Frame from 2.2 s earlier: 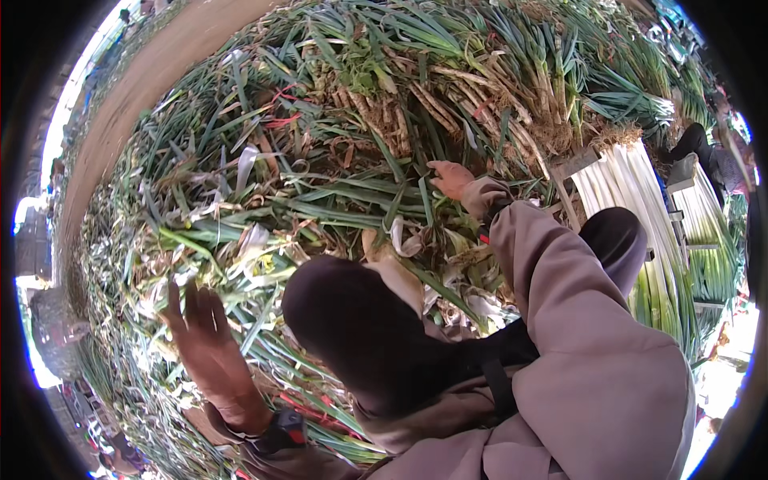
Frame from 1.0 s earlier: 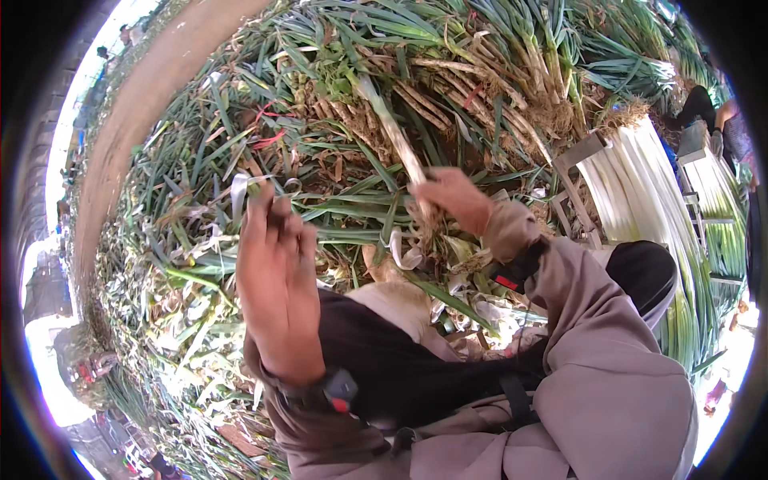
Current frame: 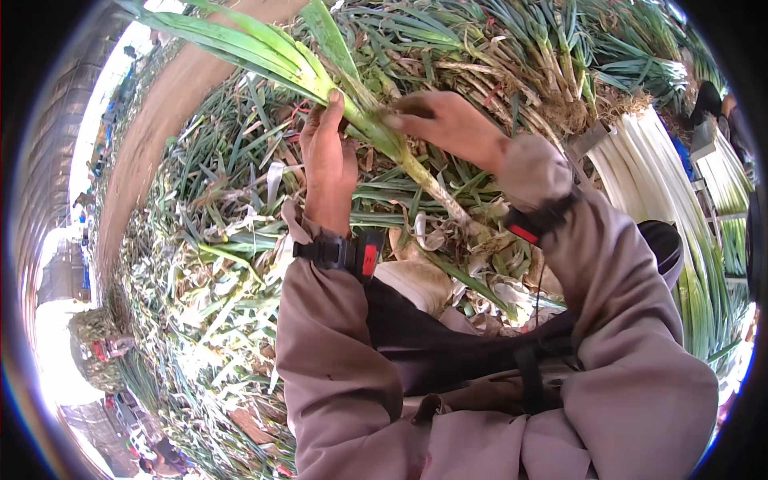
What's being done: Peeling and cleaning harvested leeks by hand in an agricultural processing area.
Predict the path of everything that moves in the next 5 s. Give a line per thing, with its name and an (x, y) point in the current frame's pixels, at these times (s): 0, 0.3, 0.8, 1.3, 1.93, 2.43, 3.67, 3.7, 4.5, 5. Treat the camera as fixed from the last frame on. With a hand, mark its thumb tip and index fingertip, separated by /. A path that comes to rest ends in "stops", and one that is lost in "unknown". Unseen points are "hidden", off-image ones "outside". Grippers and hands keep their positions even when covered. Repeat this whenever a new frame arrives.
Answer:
large leek with green leaves: (384, 138) (367, 140) (392, 149) (386, 159) (359, 172) (340, 139) (365, 165) (364, 167) (322, 171) (368, 138)
left hand: (334, 95)/(338, 95) (324, 94)/(332, 84) (342, 89)/(338, 85) (340, 95)/(324, 90) (295, 107)/(282, 109) (292, 89)/(290, 90) (316, 98)/(310, 92) (317, 98)/(311, 92) (237, 106)/(234, 102) (323, 90)/(313, 81)
right hand: (387, 126)/(396, 108) (353, 126)/(358, 111) (366, 130)/(371, 112) (369, 153)/(364, 125) (452, 225)/(443, 213) (394, 180)/(384, 146) (379, 174)/(377, 157) (381, 177)/(379, 160) (454, 292)/(449, 286) (371, 151)/(374, 130)

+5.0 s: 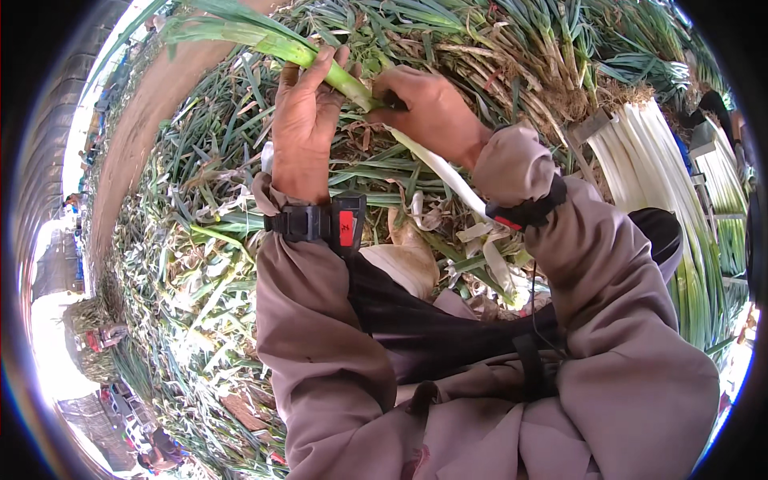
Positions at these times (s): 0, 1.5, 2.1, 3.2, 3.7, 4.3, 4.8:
large leek with green leaves: (370, 106) (335, 132) (330, 107) (413, 97) (427, 114) (408, 135) (375, 114)
left hand: (324, 56)/(313, 48) (236, 102)/(256, 95) (256, 73)/(265, 74) (386, 58)/(374, 39) (376, 55)/(397, 47) (358, 51)/(375, 48) (274, 53)/(314, 31)
right hand: (373, 118)/(376, 97) (489, 241)/(489, 212) (548, 166)/(546, 135) (451, 6)/(449, 12) (389, 40)/(401, 50) (386, 42)/(389, 59) (418, 63)/(416, 73)

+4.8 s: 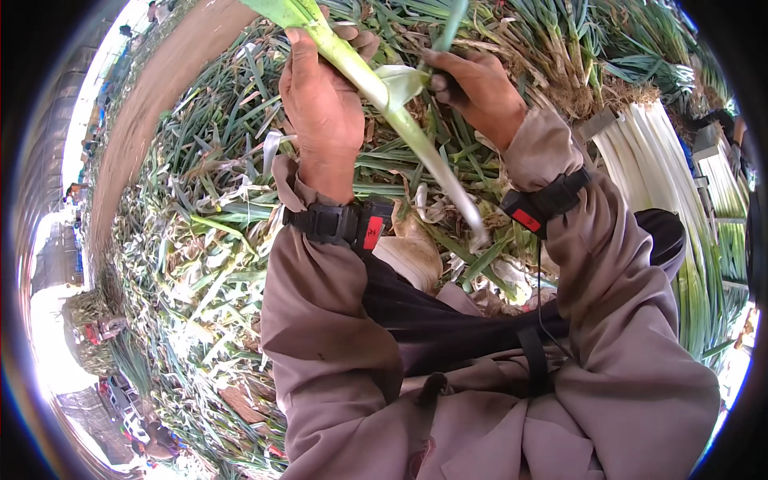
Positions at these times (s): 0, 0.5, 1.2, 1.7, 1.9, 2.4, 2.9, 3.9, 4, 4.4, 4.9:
large leek with green leaves: (386, 102) (280, 97) (302, 132) (354, 110) (354, 100) (356, 125) (326, 96) (569, 82) (639, 89) hidden (710, 207)
left hand: (286, 37)/(327, 17) (171, 86)/(193, 57) (180, 95)/(206, 66) (273, 47)/(268, 51) (295, 47)/(288, 48) (284, 40)/(282, 39) (225, 51)/(227, 55) (366, 41)/(404, 41) (405, 31)/(441, 40) (517, 58)/(528, 70) (562, 105)/(562, 113)
right hand: (429, 54)/(427, 64) (504, 171)/(505, 170) (471, 207)/(458, 199) (377, 126)/(377, 96) (363, 114)/(366, 91) (396, 155)/(398, 142) (521, 268)/(523, 260) (499, 60)/(474, 51) (532, 53)/(513, 45) unknown

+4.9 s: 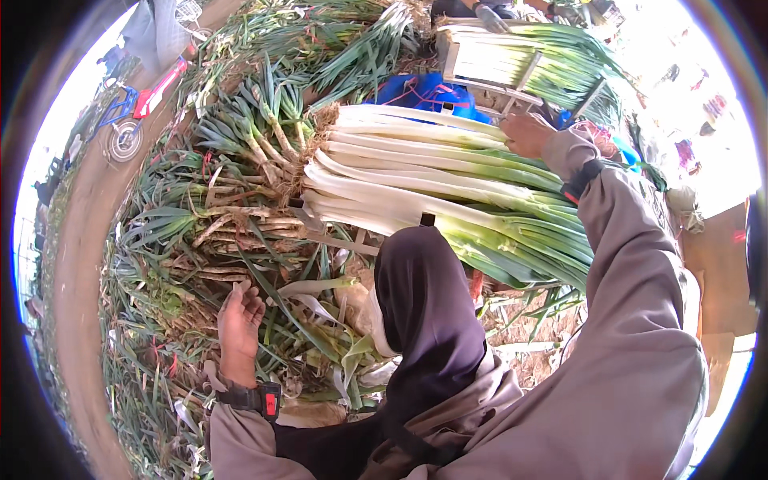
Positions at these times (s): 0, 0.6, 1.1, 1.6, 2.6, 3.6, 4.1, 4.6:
large leek with green leaves: (462, 126) (447, 135) (441, 152) (440, 181) (441, 189) (334, 252) hidden hidden
left hand: (235, 287)/(246, 285) (311, 165)/(312, 160) (324, 156)/(318, 145) (336, 160)/(332, 154) (346, 157)/(340, 154) (279, 229)/(272, 228) (243, 423)/(227, 401) (203, 419)/(187, 388)
right hand: (509, 142)/(505, 129) (486, 147)/(481, 133) (509, 172)/(503, 158) (506, 209)/(502, 190) (494, 212)/(495, 206) (348, 215)/(336, 201) (201, 316)/(205, 308) (219, 329)/(224, 317)

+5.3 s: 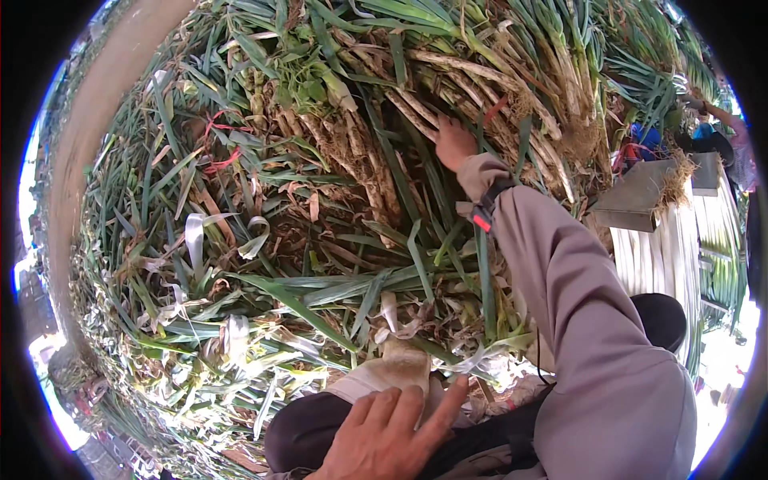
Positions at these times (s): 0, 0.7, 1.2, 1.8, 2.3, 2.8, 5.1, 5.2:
slender leek with green leaves: (394, 96) (391, 178) (472, 340) (388, 243) (363, 298) (373, 290) (296, 260) (298, 247)
left hand: (422, 417)/(456, 366) outside/(497, 462) (268, 364)/(282, 328) outside/(211, 428) outside outside outside/(145, 452) outside
right hand: (434, 134)/(443, 114) (440, 342)/(439, 328) outside (565, 441)/(570, 427) outside outside (515, 406)/(511, 397) (536, 379)/(527, 370)

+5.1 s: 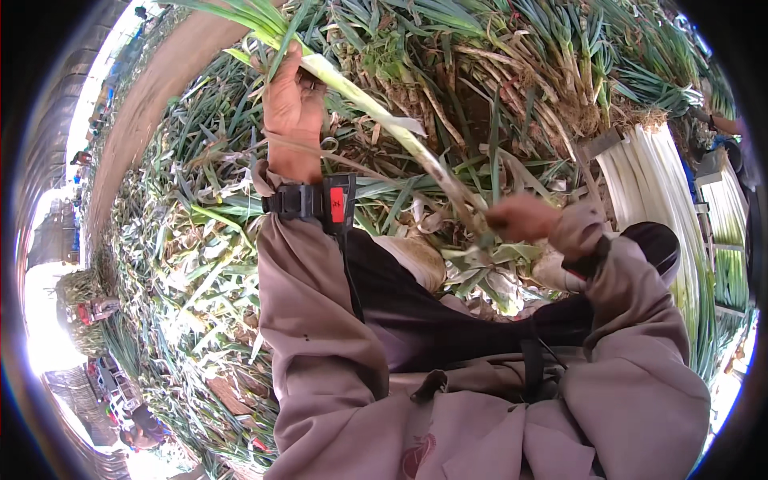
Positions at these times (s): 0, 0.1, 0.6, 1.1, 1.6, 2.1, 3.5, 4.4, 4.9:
slender leek with green leaves: (372, 108) (379, 94) (406, 103) (363, 102) (339, 116) (332, 140) (327, 112) (352, 113) (347, 100)
left hand: (302, 43)/(303, 44) (314, 29)/(312, 27) (363, 35)/(351, 29) (277, 44)/(284, 47) (236, 76)/(248, 72) (239, 121)/(232, 116) (227, 123)/(216, 122) (229, 111)/(236, 110) (267, 81)/(249, 83)
right hand: (511, 235)/(506, 228) (535, 247)/(527, 242) (395, 113)/(398, 101) (483, 221)/(491, 215) (458, 174)/(453, 154) (508, 225)/(506, 212) (460, 205)/(454, 172) (696, 183)/(685, 163) (456, 142)/(460, 127)

